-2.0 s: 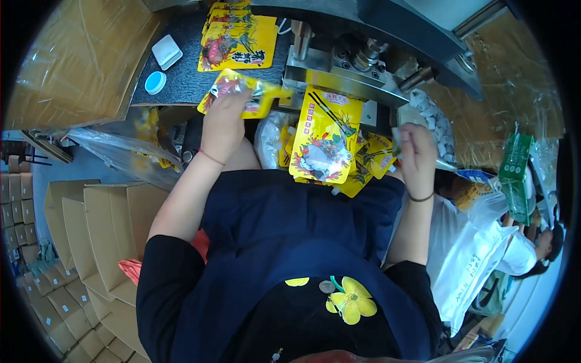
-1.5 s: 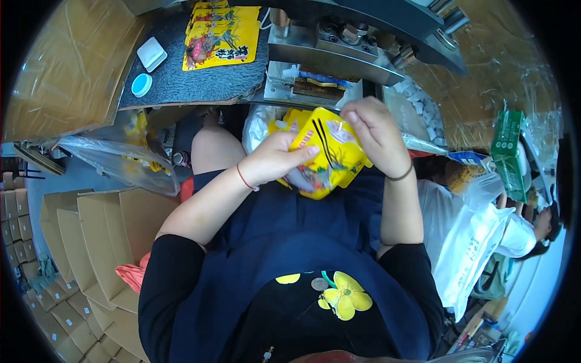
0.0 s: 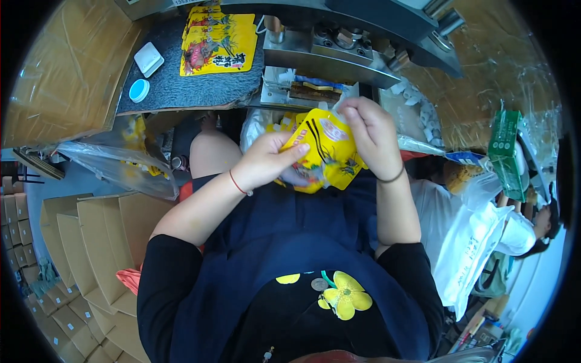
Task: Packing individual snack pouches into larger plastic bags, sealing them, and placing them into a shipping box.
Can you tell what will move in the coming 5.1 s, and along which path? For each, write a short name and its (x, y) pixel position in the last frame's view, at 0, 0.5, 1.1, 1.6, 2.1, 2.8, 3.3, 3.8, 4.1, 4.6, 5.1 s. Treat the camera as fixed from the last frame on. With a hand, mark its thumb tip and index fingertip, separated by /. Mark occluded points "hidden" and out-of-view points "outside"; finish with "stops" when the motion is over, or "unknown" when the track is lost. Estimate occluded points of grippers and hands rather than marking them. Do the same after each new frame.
yellow snack pouch: (318, 150) (313, 125) (310, 129) hidden hidden hidden hidden hidden hidden hidden hidden
yellow snack pouch: (217, 54) (217, 54) (226, 94) (321, 156) (315, 127) (313, 126) hidden hidden hidden hidden hidden
yellow snack pouch: hidden hidden (217, 49) (217, 49) (217, 49) (231, 92) (322, 160) (311, 127) (312, 135) (312, 135) hidden
yellow snack pouch: hidden hidden hidden hidden hidden (216, 48) (216, 48) (216, 48) (219, 58) (297, 136) (322, 156)
white plastic spout: hidden hidden (410, 115) (344, 123) hidden hidden hidden hidden hidden hidden hidden
white plastic spout: hidden hidden hidden hidden hidden (383, 116) (348, 122) hidden hidden hidden hidden
left hand: (309, 150)/(313, 152) (312, 130)/(319, 122) (228, 109)/(238, 92) (314, 156)/(319, 158) (313, 125)/(321, 116) (225, 111)/(229, 96) (313, 160)/(320, 160) (301, 115)/(300, 108) (239, 76)/(234, 54) (286, 145)/(283, 139) (318, 164)/(327, 154)
right hand: (343, 115)/(342, 111) (394, 105)/(395, 92) (405, 111)/(406, 108) (345, 123)/(343, 115) (395, 103)/(398, 90) (390, 115)/(386, 109) (350, 119)/(346, 114) (392, 107)/(399, 97) (401, 108)/(404, 99) (360, 118)/(362, 104) (388, 107)/(389, 95)

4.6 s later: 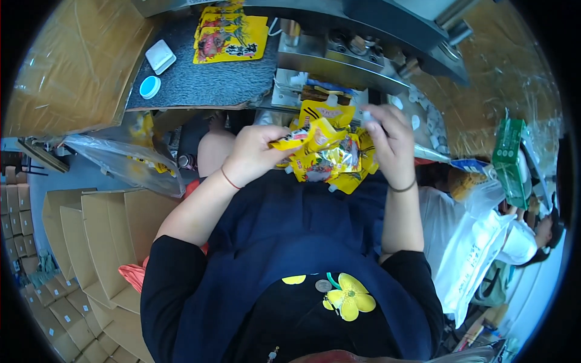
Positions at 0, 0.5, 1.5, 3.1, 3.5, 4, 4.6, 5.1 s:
yellow snack pouch: (307, 139) (331, 160) (324, 134) hidden hidden hidden hidden hidden
yellow snack pouch: (229, 44) (229, 44) (252, 112) (333, 164) (325, 131) (317, 139) (317, 139) hidden
yellow snack pouch: hidden hidden (231, 31) (231, 31) (231, 31) (233, 35) (232, 90) (328, 144)
stack of yellow snack pouches: (225, 20) (225, 20) (225, 20) (225, 20) (225, 20) (236, 12) (218, 39) (231, 39)
white plastic spout: hidden hidden (415, 122) (347, 116) hidden hidden hidden hidden
white plastic spout: hidden hidden hidden hidden hidden hidden (408, 110) (354, 109)
left hand: (296, 148)/(293, 142) (327, 167)/(336, 158) (245, 130)/(253, 117) (326, 176)/(336, 165) (325, 133)/(333, 124) (252, 22)/(241, 6) (256, 113)/(249, 83) (315, 150)/(312, 148)
right hand: (370, 124)/(372, 110) (396, 114)/(398, 102) (419, 130)/(421, 117) (412, 116)/(426, 112) (399, 112)/(407, 101) (399, 113)/(403, 101) (403, 114)/(409, 106) (358, 116)/(359, 108)

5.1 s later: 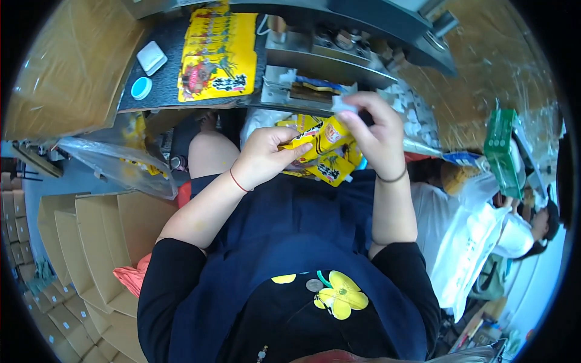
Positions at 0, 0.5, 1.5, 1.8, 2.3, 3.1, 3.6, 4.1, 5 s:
yellow snack pouch: (216, 78) (216, 78) (317, 136) (332, 161) (314, 129) hidden hidden hidden hidden
yellow snack pouch: hidden hidden (223, 90) (223, 90) (223, 90) (324, 159) (314, 129) (312, 128) hidden
yellow snack pouch: hidden hidden hidden hidden hidden (218, 78) (218, 78) (233, 98) (316, 127)
white plastic spout: (343, 105) (328, 92) hidden hidden hidden hidden hidden hidden hidden
white plastic spout: hidden hidden (330, 108) (352, 120) hidden hidden hidden hidden hidden
white plastic spout: hidden hidden hidden hidden (398, 122) (346, 121) hidden hidden hidden
left hand: (306, 148)/(303, 145) (315, 145)/(323, 135) (306, 148)/(300, 145) (329, 168)/(335, 165) (295, 105)/(279, 85) (322, 156)/(326, 160) (313, 128)/(320, 122) (230, 107)/(232, 96) (314, 125)/(323, 116)
right hand: (346, 111)/(347, 104) (385, 130)/(392, 120) (339, 111)/(335, 106) (362, 124)/(355, 115) (396, 126)/(394, 115) (352, 124)/(348, 116) (391, 119)/(392, 108) (393, 120)/(398, 110) (402, 117)/(407, 112)

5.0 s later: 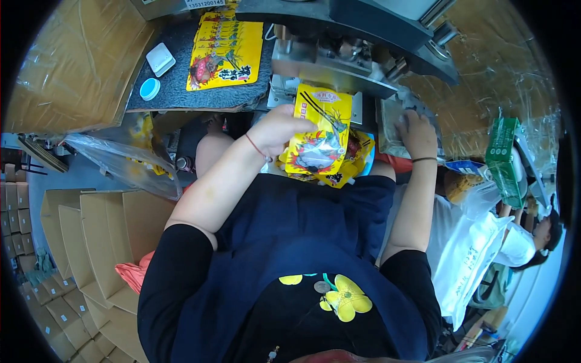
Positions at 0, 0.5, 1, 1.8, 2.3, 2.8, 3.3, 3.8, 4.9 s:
yellow snack pouch: (222, 69) (239, 90) (253, 106) (332, 172) (338, 175) (314, 133) (314, 133) hidden hidden
yellow snack pouch: hidden (222, 69) (222, 69) (222, 69) (222, 69) (222, 69) (230, 99) (299, 134) (317, 133)
white plastic spout: hidden (405, 122) (368, 123) (360, 139) (364, 135) hidden hidden hidden hidden
white plastic spout: hidden hidden hidden hidden hidden hidden (388, 123) (343, 123) hidden
left hand: (317, 129)/(325, 121) (246, 108)/(246, 85) (251, 122)/(253, 114) (325, 167)/(328, 169) (334, 177)/(341, 174) (299, 115)/(291, 106) (237, 119)/(239, 87) (288, 145)/(287, 137) (239, 67)/(230, 45)
right hand: (405, 122)/(410, 117) (404, 125)/(406, 116) (374, 118)/(374, 116) (363, 132)/(363, 130) (372, 132)/(369, 129) (405, 131)/(406, 123) (387, 122)/(393, 117) (346, 129)/(344, 122) (403, 110)/(408, 104)

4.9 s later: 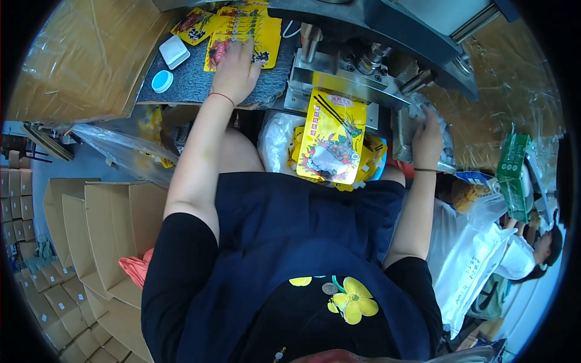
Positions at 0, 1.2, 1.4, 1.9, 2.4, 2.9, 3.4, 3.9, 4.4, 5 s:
yellow snack pouch: (241, 51) (337, 132) (334, 139) (334, 139) (334, 139) hidden hidden hidden hidden hidden
yellow snack pouch: (195, 26) (195, 26) (195, 26) (204, 24) (254, 97) (341, 160) (337, 140) (335, 139) (335, 139) hidden
yellow snack pouch: hidden (240, 45) (240, 45) (240, 45) (240, 45) (240, 45) (240, 45) (233, 56) (316, 136) (341, 157)
white plastic spout: hidden hidden hidden (414, 130) (422, 140) (358, 126) hidden hidden hidden hidden
white plastic spout: hidden hidden hidden hidden hidden hidden hidden hidden (377, 133) (360, 114)
left hand: (260, 64)/(252, 41) (335, 135)/(342, 128) (313, 95)/(304, 95) (210, 35)/(207, 34) (250, 108)/(268, 91) (332, 162)/(330, 162) (336, 144)/(346, 135) (256, 77)/(247, 52) (303, 145)/(300, 141) (338, 164)/(346, 156)
right hand: (419, 120)/(424, 114) (409, 137)/(407, 122) (410, 137)/(413, 130) (411, 131)/(415, 126) (414, 138)/(423, 135) (371, 128)/(371, 128) (408, 136)/(409, 124) (413, 132)/(415, 124) (374, 139)/(371, 124) (418, 131)/(419, 120)

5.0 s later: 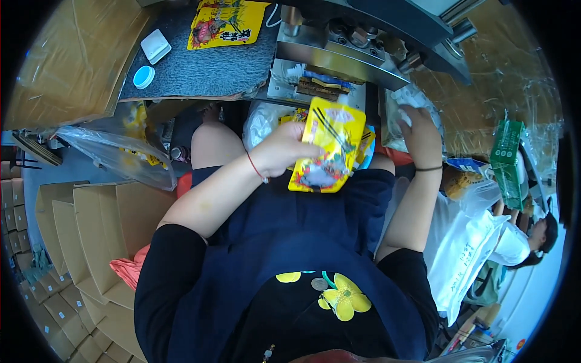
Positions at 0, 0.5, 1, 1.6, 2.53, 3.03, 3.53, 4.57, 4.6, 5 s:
yellow snack pouch: (327, 145) (320, 123) (320, 123) hidden hidden hidden hidden hidden hidden hidden
yellow snack pouch: (223, 32) (219, 27) (254, 93) (333, 141) (338, 168) (321, 128) (321, 127) hidden hidden hidden
yellow snack pouch: hidden hidden (225, 25) (225, 25) (225, 25) (225, 25) (240, 79) (334, 167) stops
white plastic spout: hidden hidden (377, 123) (363, 113) (365, 127) hidden hidden hidden hidden hidden
white plastic spout: hidden hidden hidden hidden hidden hidden (407, 130) (360, 128) (362, 129) (360, 124)
left hand: (324, 152)/(332, 144) (248, 33)/(232, 14) (245, 109)/(247, 97) (316, 147)/(317, 147) (333, 168)/(338, 166) (305, 104)/(301, 96) (245, 92)/(246, 73) (333, 178)/(339, 174) (333, 178)/(339, 175) (329, 170)/(330, 168)
right hand: (406, 117)/(407, 105) (399, 125)/(398, 114) (374, 127)/(378, 118) (362, 118)/(365, 110) (376, 121)/(372, 115) (401, 121)/(403, 115) (404, 129)/(408, 121) (366, 129)/(364, 128) stops

